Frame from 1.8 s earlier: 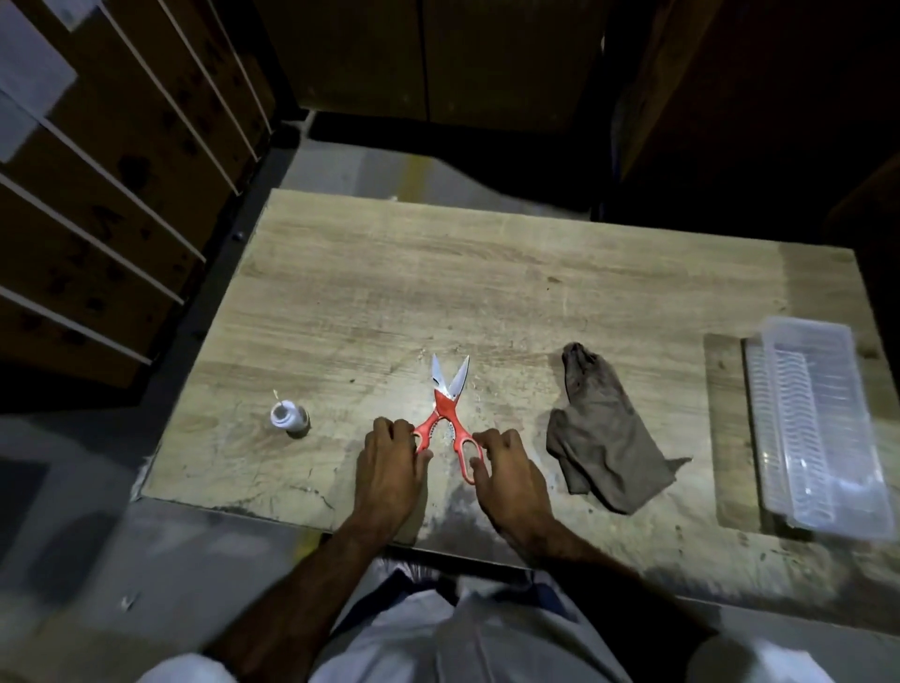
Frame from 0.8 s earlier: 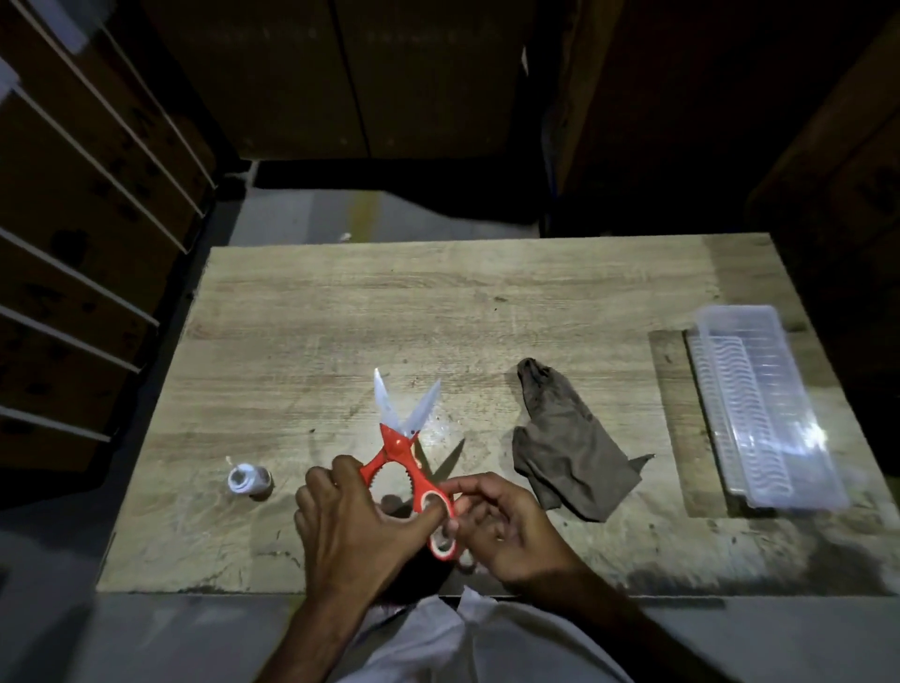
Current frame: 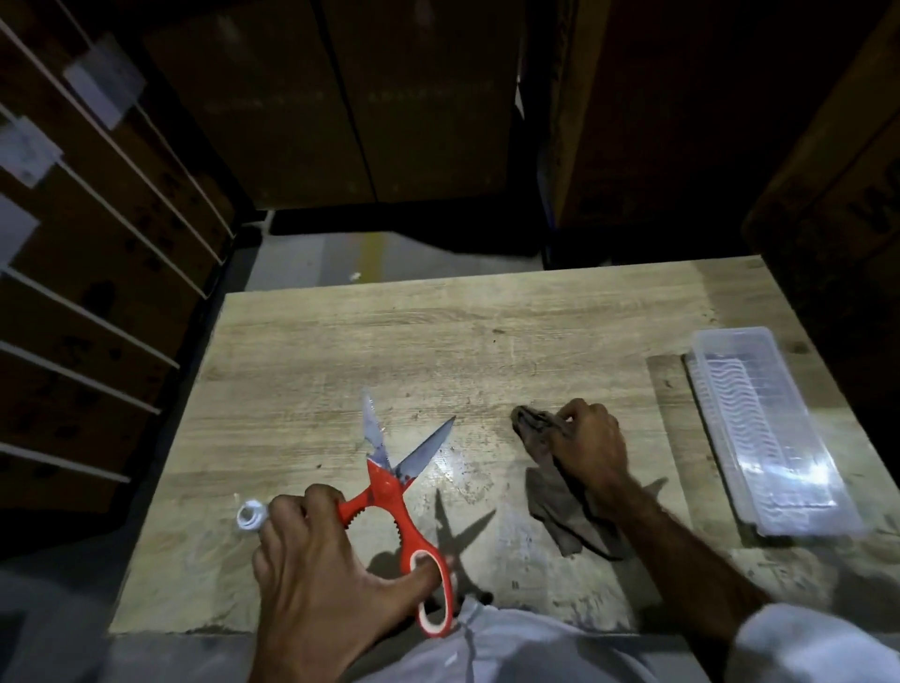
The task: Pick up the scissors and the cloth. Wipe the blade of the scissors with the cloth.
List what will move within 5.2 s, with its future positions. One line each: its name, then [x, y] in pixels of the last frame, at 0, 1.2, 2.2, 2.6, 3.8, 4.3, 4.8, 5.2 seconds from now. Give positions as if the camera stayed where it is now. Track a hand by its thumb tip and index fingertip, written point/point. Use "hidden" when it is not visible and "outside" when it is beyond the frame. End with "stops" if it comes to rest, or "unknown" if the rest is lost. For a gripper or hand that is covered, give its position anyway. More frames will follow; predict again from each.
red-handled scissors: [385, 493] [367, 507] [371, 511] [366, 521] [367, 535] [361, 546] stops
grey-brown cloth: [562, 486] [418, 542] [551, 497] [415, 571] [448, 580] [397, 564] [551, 506] [411, 580]
left hand: [441, 570]/[349, 514] [412, 596]/[322, 533] [423, 602]/[322, 550] [419, 612]/[329, 557] [419, 632]/[322, 580] [412, 639]/[313, 588] [418, 641]/[321, 589] [415, 642]/[321, 589]
right hand: [556, 430]/[562, 420] [405, 513]/[374, 474] [561, 424]/[542, 373] [418, 534]/[391, 494] [439, 524]/[406, 490] [384, 548]/[359, 517] [537, 413]/[520, 385] [412, 561]/[381, 525]

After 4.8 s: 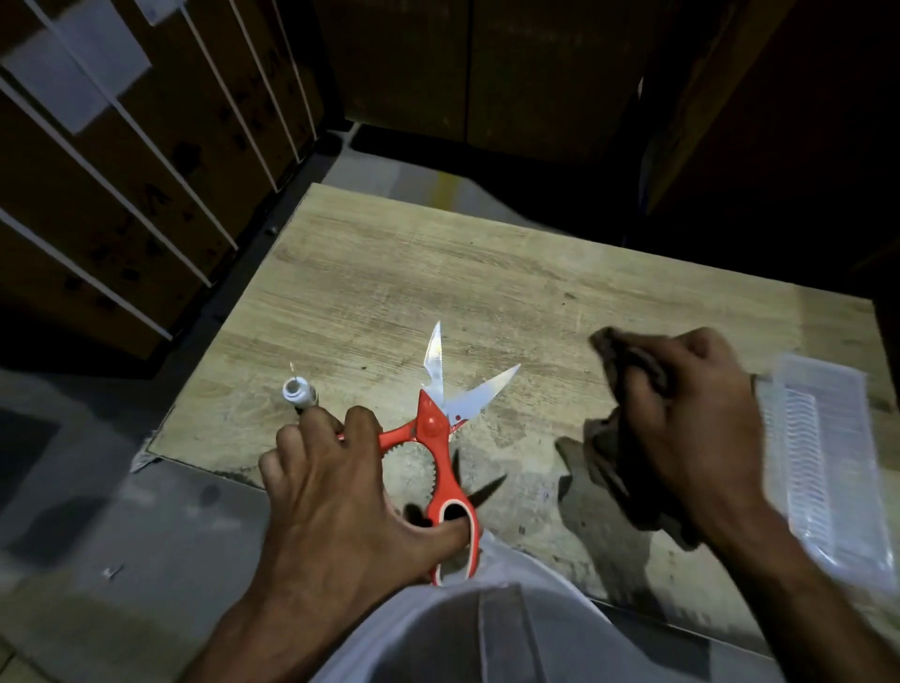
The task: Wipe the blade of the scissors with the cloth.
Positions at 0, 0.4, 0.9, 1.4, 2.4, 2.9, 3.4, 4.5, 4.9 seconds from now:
red-handled scissors: [433, 430] [430, 425] [433, 429] [433, 428] [455, 406] [455, 423] [454, 422] [444, 418] [447, 411]
grey-brown cloth: [624, 451] [478, 469] [583, 460] [485, 454] [536, 465] [536, 446] [649, 423] [578, 450] [511, 467]
left hand: [468, 524]/[383, 453] [466, 523]/[384, 453] [462, 535]/[380, 457] [462, 527]/[383, 450] [490, 513]/[406, 429] [488, 539]/[402, 443] [489, 534]/[397, 441] [476, 532]/[390, 446] [478, 517]/[397, 437]
right hand: [630, 363]/[620, 332] [479, 454]/[458, 413] [579, 387]/[568, 349] [470, 449]/[447, 405] [554, 431]/[526, 373] [544, 429]/[528, 378] [661, 347]/[656, 310] [569, 381]/[559, 347] [525, 448]/[495, 394]

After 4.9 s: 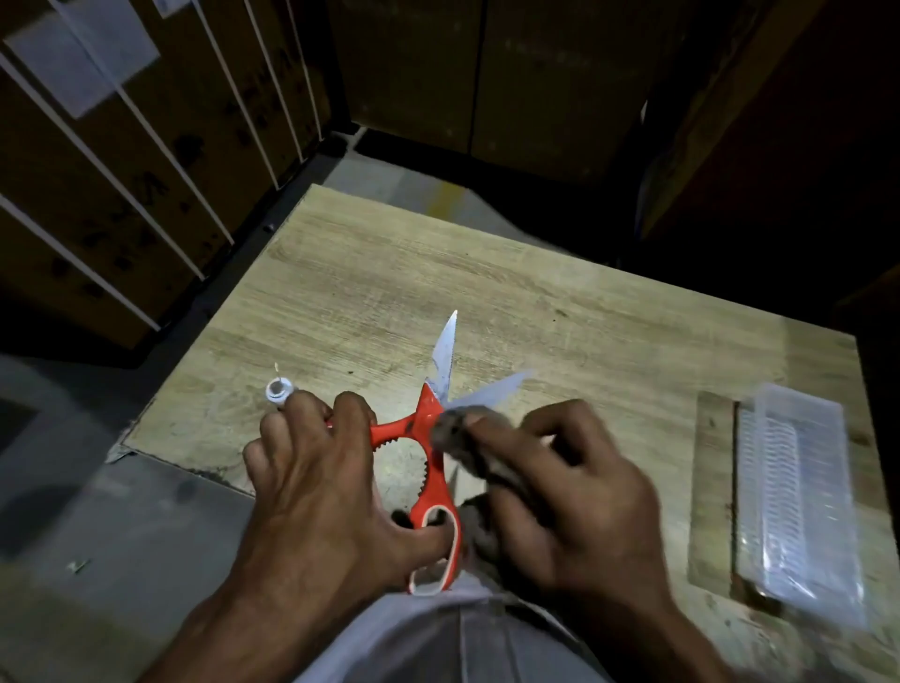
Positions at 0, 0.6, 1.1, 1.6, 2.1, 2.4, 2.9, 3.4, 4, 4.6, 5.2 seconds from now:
red-handled scissors: [426, 424] [419, 443] [419, 445] [417, 454] [417, 438] [413, 440] [409, 448] [412, 447] [407, 447] [407, 448] [399, 454]
grey-brown cloth: [485, 486] [512, 470] [496, 523] [497, 483] [568, 481] [463, 489] [579, 469] [459, 469] [592, 473] [460, 477] [602, 448]
left hand: [450, 534]/[374, 448] [437, 567]/[361, 465] [444, 560]/[359, 466] [438, 575]/[356, 478] [438, 551]/[359, 458] [438, 546]/[360, 456] [436, 566]/[351, 461] [440, 562]/[359, 469] [435, 568]/[352, 468] [433, 564]/[355, 476] [435, 574]/[343, 474]
right hand: [501, 467]/[474, 410] [515, 433]/[506, 387] [492, 451]/[477, 408] [493, 443]/[481, 405] [588, 419]/[568, 372] [460, 475]/[442, 426] [581, 392]/[574, 359] [446, 453]/[429, 420] [599, 388]/[592, 364] [462, 462]/[448, 418] [613, 365]/[592, 334]

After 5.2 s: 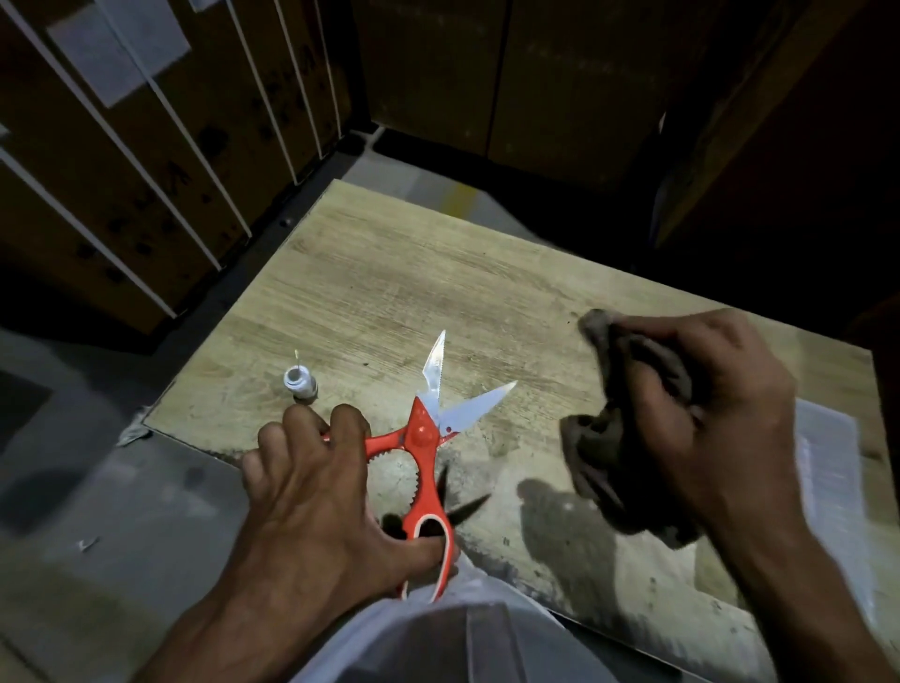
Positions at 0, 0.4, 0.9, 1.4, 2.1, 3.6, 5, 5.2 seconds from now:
red-handled scissors: [422, 438] [417, 438] [415, 427] [432, 432] [415, 438] [413, 455] [412, 441] [413, 435]
grey-brown cloth: [623, 439] [450, 428] [459, 481] [513, 437] [431, 427] [446, 494] [473, 462] [499, 438]
left hand: [455, 555]/[367, 455] [443, 542]/[363, 459] [438, 528]/[360, 454] [442, 535]/[374, 454] [443, 537]/[371, 452] [431, 560]/[358, 484] [432, 545]/[352, 468] [431, 544]/[354, 466]
right hand: [637, 358]/[617, 327] [430, 425]/[420, 399] [420, 392]/[415, 370] [471, 314]/[470, 306] [425, 424]/[415, 390] [416, 385]/[409, 366] [439, 344]/[432, 336] [471, 316]/[460, 310]

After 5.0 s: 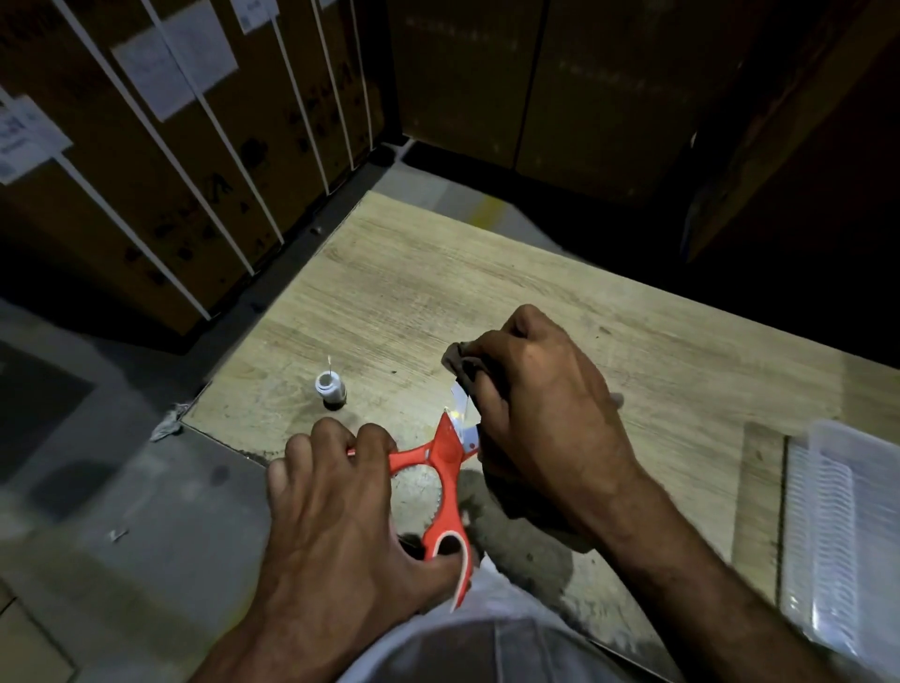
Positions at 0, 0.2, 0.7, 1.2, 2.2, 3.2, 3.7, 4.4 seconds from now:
red-handled scissors: [446, 452] [447, 446] [436, 456] [441, 455] [427, 454] [446, 449] [440, 437] [441, 446]
grey-brown cloth: [506, 476] [532, 453] [464, 450] [490, 488] [455, 442] [499, 475] [566, 420] [552, 475]
left hand: [464, 557]/[387, 475] [462, 556]/[388, 474] [466, 549]/[392, 466] [457, 559]/[387, 484] [448, 545]/[385, 462] [466, 553]/[395, 473] [458, 540]/[388, 459] [457, 556]/[393, 467]
right hand: [476, 357]/[468, 349] [508, 330]/[496, 324] [440, 438]/[429, 415] [465, 372]/[455, 354] [434, 429]/[430, 408] [475, 364]/[465, 356] [568, 317]/[550, 298] [552, 396]/[544, 373]

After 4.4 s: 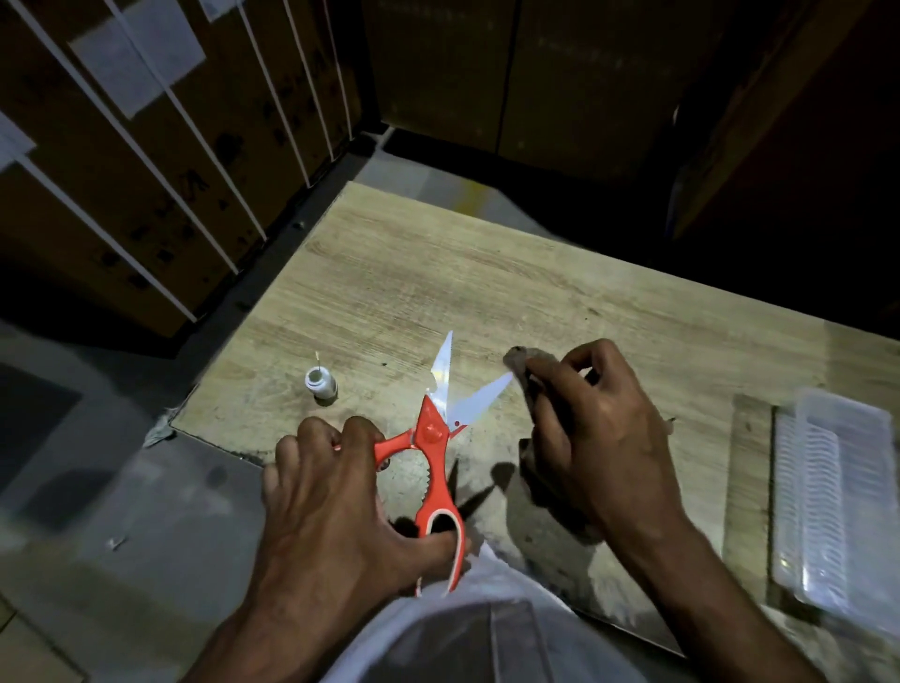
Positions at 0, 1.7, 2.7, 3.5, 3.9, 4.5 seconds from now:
red-handled scissors: [432, 435] [607, 334] [542, 333] [478, 401] [473, 420] [473, 437]
grey-brown cloth: [544, 458] [611, 547] [543, 509] [563, 555] [579, 519] [535, 471]
left hand: [453, 544]/[385, 459] [648, 402]/[677, 386] [491, 358]/[504, 358] [551, 515]/[442, 434] [538, 554]/[439, 453] [501, 552]/[435, 459]
right hand: [541, 380]/[532, 357] [625, 451]/[600, 480] [588, 442]/[567, 462] [543, 501]/[532, 515] [571, 514]/[583, 456] [520, 463]/[506, 403]

